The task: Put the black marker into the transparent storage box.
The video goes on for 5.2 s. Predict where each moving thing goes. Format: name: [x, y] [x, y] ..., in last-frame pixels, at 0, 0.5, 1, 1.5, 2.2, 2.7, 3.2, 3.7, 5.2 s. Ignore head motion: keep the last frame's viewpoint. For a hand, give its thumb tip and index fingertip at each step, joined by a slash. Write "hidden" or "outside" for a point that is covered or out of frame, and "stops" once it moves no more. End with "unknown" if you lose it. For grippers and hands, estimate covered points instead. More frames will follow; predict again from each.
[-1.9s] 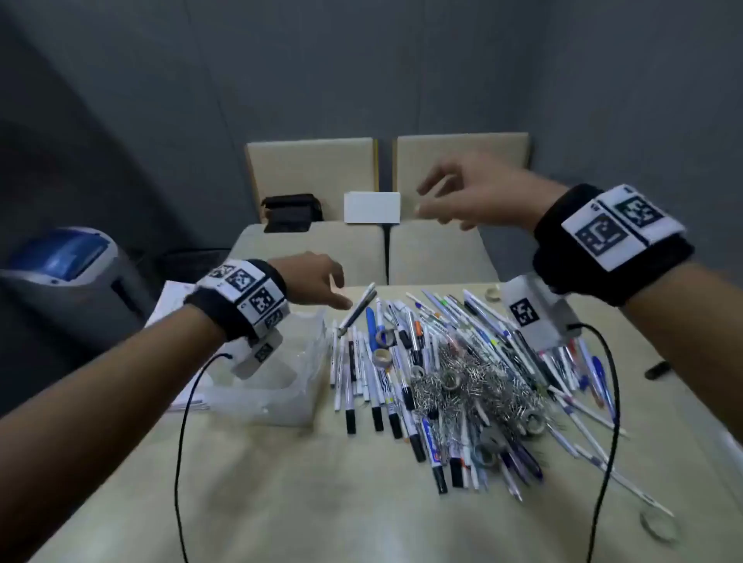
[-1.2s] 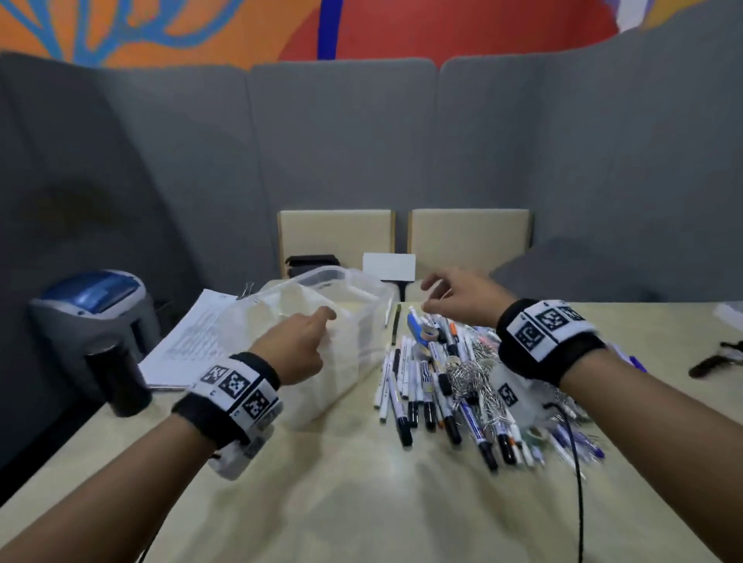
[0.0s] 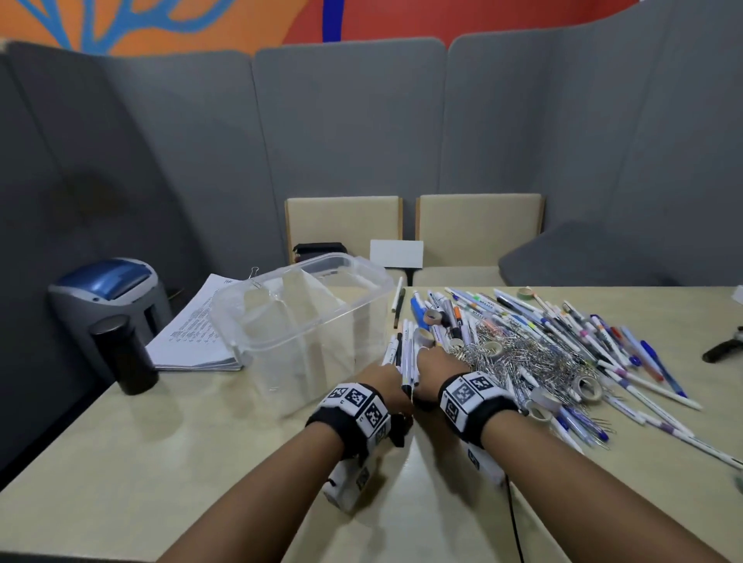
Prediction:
white marker with black cap: [397, 366] [385, 380] [351, 286] [318, 282] [321, 385] stops
bunch of black-capped white markers: [411, 362] [419, 344] [397, 389] [392, 273] [321, 298] [335, 382] stops
left hand: [411, 406]/[400, 396] [384, 386]/[377, 391] [348, 304]/[341, 317] [318, 292]/[315, 306] [286, 317]/[295, 312] [279, 306]/[283, 292] [445, 326]/[447, 335] [459, 385]/[445, 385] [453, 347]/[442, 340]
right hand: [415, 381]/[421, 370] [423, 369]/[421, 356] [393, 404]/[402, 398] [385, 285]/[384, 255] [320, 307]/[330, 307] [348, 283]/[347, 286] [539, 347]/[528, 342] [493, 405]/[505, 399] [445, 330]/[456, 317]

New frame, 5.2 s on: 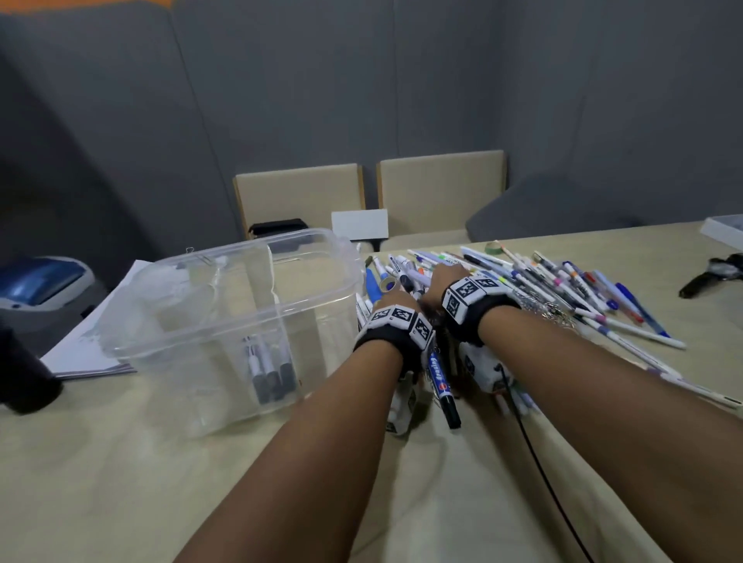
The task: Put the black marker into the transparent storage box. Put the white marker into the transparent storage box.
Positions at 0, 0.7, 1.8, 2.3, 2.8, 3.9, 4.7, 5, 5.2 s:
white marker with black cap: hidden hidden [195, 260] [257, 377] [257, 377] hidden hidden hidden hidden
white marker with black cap: hidden hidden [242, 224] [225, 236] [255, 373] hidden hidden hidden hidden
blue-labelled marker with black cap: [441, 385] [441, 385] [441, 385] [441, 385] [441, 385] [444, 338] hidden hidden hidden
left hand: [417, 311]/[404, 305] [423, 317]/[413, 296] [209, 280]/[211, 293] [167, 243]/[181, 245] [213, 222]/[223, 218] [462, 322]/[438, 324] [387, 298]/[378, 300] [382, 297]/[380, 301] [386, 288]/[370, 292]
right hand: [406, 293]/[419, 278] [420, 298]/[434, 302] [250, 226]/[253, 240] [239, 258]/[245, 255] [287, 217]/[284, 220] [619, 283]/[612, 295] [467, 257]/[463, 262] [415, 260]/[420, 265] [398, 268]/[408, 268]

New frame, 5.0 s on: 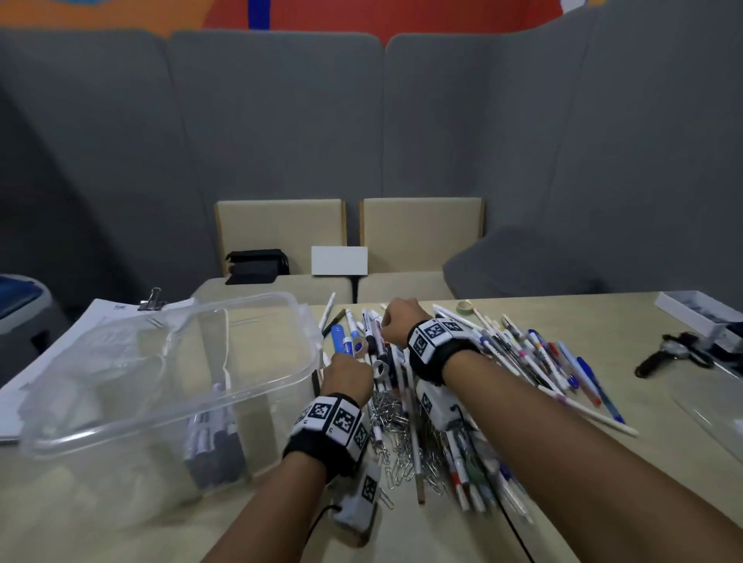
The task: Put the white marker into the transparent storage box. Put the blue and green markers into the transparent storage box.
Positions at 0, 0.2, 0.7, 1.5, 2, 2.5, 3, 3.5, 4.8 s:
blue-labelled marker with black cap: hidden hidden [355, 301] [342, 303] [373, 241] [155, 347] [128, 336] [203, 447] hidden
yellow-labelled white marker with black cap: hidden hidden hidden hidden hidden [223, 305] [182, 320] [187, 315] hidden
left hand: [348, 365]/[347, 366] [354, 356]/[338, 357] [364, 307]/[356, 310] [356, 316]/[345, 314] [385, 255]/[381, 269] [154, 361]/[158, 364] [144, 347]/[151, 350] [133, 333]/[141, 333] [443, 336]/[444, 340]
right hand: [385, 327]/[389, 332] [367, 333]/[377, 331] [384, 332]/[395, 337] [360, 319]/[376, 326] [365, 291]/[374, 301] [227, 322]/[238, 318] [184, 367]/[197, 355] [190, 325]/[195, 333] [566, 333]/[563, 340]

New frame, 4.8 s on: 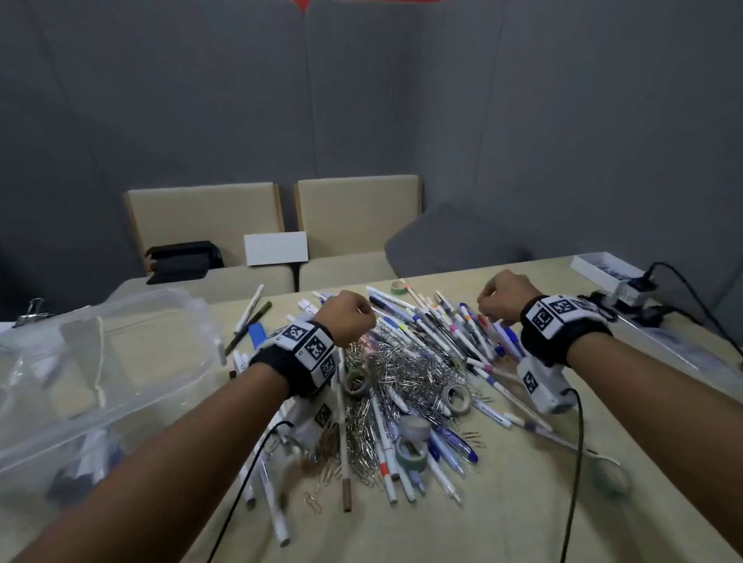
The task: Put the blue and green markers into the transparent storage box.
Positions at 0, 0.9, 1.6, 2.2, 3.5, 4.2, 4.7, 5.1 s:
left hand: [370, 320]/[372, 324] [343, 343]/[344, 326] [323, 345]/[330, 328] [336, 356]/[350, 356] [424, 356]/[430, 348] [374, 361]/[389, 350] [364, 368]/[374, 366] [352, 389]/[366, 382]
right hand: [490, 304]/[488, 311] [398, 351]/[386, 334] [383, 348]/[376, 345] [411, 358]/[397, 338] [483, 345]/[469, 341] [447, 345]/[436, 339] [461, 367]/[452, 336] [401, 393]/[387, 367]

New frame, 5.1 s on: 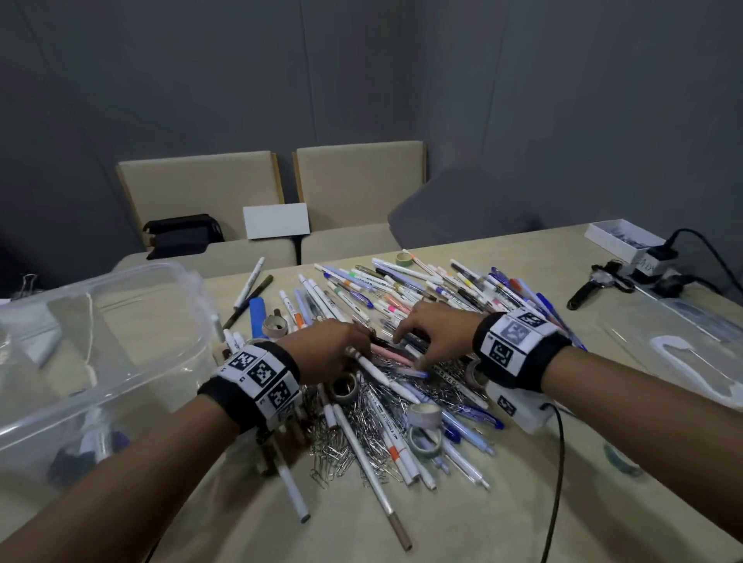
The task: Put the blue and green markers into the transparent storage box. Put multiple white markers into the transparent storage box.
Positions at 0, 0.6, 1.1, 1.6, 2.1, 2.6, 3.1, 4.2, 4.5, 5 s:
blue highlighter marker: [258, 317] [258, 317] [258, 317] [264, 327] [305, 274] [399, 287] [337, 287] [192, 263] [58, 301] [55, 448]
green highlighter marker: [330, 350] [330, 350] [330, 350] [330, 350] [330, 350] [303, 314] [277, 279] [50, 271] outside [41, 440]
left hand: [357, 364]/[372, 357] [324, 380]/[353, 381] [285, 374]/[284, 348] [276, 387]/[284, 347] [326, 332]/[328, 335] [350, 352]/[339, 347] [285, 287]/[274, 291] [32, 281]/[77, 258] outside outside
right hand: [408, 368]/[393, 341] [368, 327]/[353, 310] [269, 305]/[256, 294] [271, 322]/[254, 327] [312, 286]/[309, 276] [409, 296]/[400, 289] [347, 304]/[342, 294] [160, 273]/[142, 229] outside [126, 274]/[124, 266]

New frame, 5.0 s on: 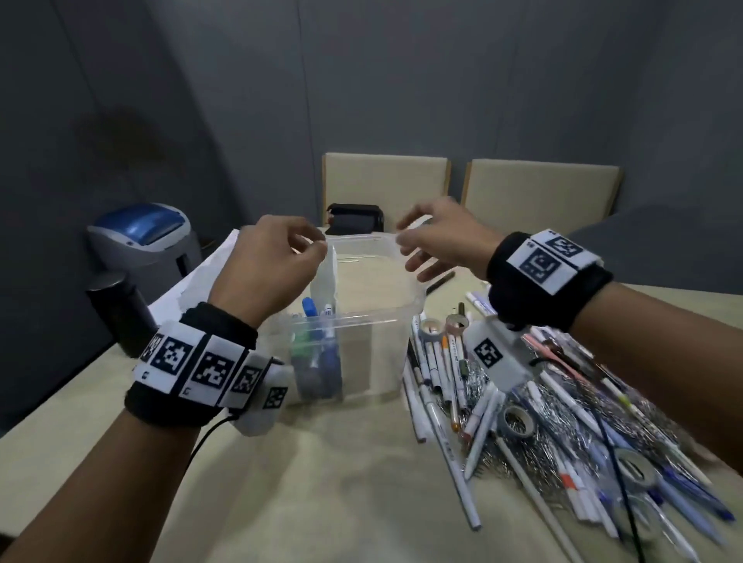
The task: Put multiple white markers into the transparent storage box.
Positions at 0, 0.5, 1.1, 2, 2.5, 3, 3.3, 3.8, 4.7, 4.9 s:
bunch of slim white markers: hidden hidden hidden [596, 338] [594, 303] [623, 371] [610, 373] [674, 304] [641, 308] [631, 303]
bunch of slim white markers: hidden hidden hidden [512, 330] [529, 348] [524, 338] [521, 332] [540, 294] [505, 277] [508, 286]
left hand: [322, 235]/[327, 235] [376, 249]/[381, 246] [495, 371]/[478, 372] [515, 341]/[498, 344] [525, 362]/[510, 351] [507, 359]/[492, 355] [522, 347]/[514, 337] [552, 284]/[550, 296] [500, 298]/[497, 292] [506, 308]/[492, 302]
right hand: [402, 238]/[398, 232] [488, 300]/[481, 295] [573, 361]/[574, 367] [587, 336]/[581, 337] [595, 330]/[602, 339] [616, 403]/[636, 399] [611, 400]/[626, 392] [659, 297]/[645, 302] [642, 329]/[652, 334] [637, 320]/[640, 331]

